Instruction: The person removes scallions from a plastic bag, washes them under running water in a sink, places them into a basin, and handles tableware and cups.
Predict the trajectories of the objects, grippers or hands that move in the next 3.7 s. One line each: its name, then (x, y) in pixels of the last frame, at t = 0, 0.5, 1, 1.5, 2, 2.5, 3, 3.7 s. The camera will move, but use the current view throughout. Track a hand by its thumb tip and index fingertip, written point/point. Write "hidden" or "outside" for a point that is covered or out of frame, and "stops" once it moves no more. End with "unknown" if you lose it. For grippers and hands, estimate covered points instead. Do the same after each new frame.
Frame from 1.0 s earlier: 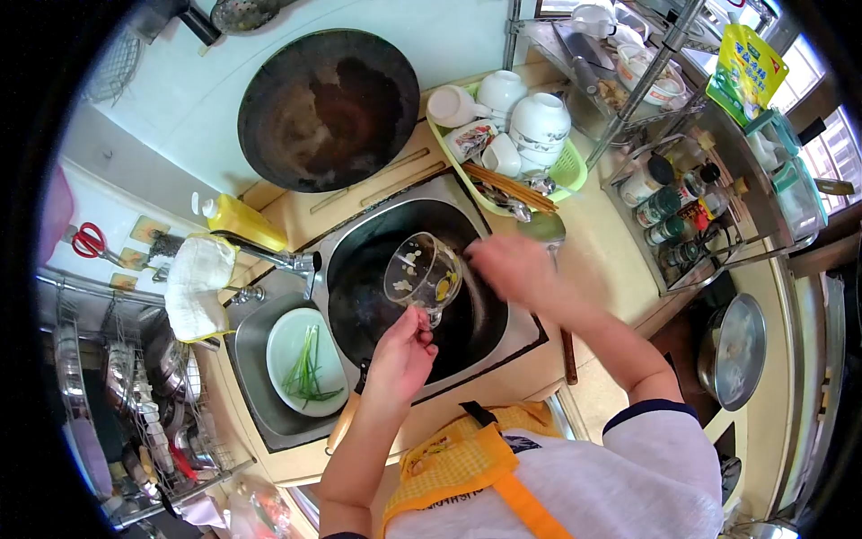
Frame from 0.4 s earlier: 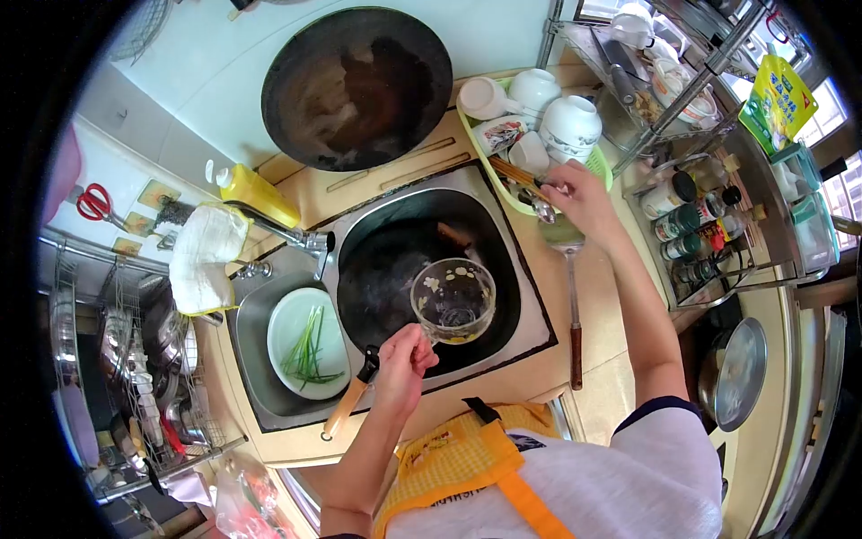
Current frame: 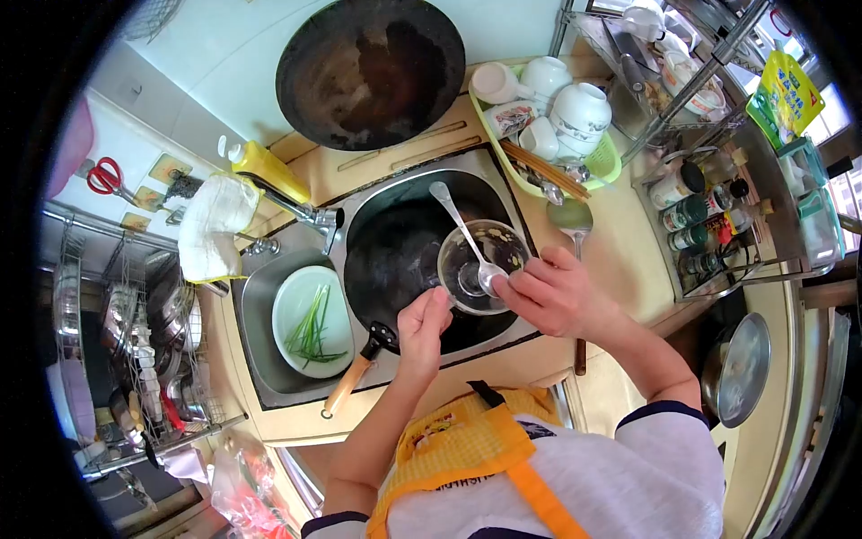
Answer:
clear glass cup with handle: (483, 267) (466, 275) (427, 280) (426, 266) (422, 270) (413, 271) (401, 263) (392, 251)
metal spoon: (467, 239) (473, 239) (392, 263) (393, 249) (389, 254) (381, 257) (371, 250) (359, 239)
white mug: (494, 84) (494, 84) (494, 84) (492, 81) (508, 73) (541, 117) (530, 134) (530, 134)
left hand: (440, 289)/(439, 321) (412, 299)/(420, 329) (393, 305)/(395, 327) (392, 289)/(395, 313) (385, 294)/(392, 321) (381, 296)/(382, 322) (372, 286)/(371, 310) (359, 274)/(362, 300)
right hand: (523, 299)/(502, 284) (529, 228)/(518, 214) (518, 101)/(520, 83) (507, 82)/(520, 86) (522, 72)/(536, 62) (525, 90)/(508, 73) (520, 118)/(494, 89) (503, 114)/(491, 108)

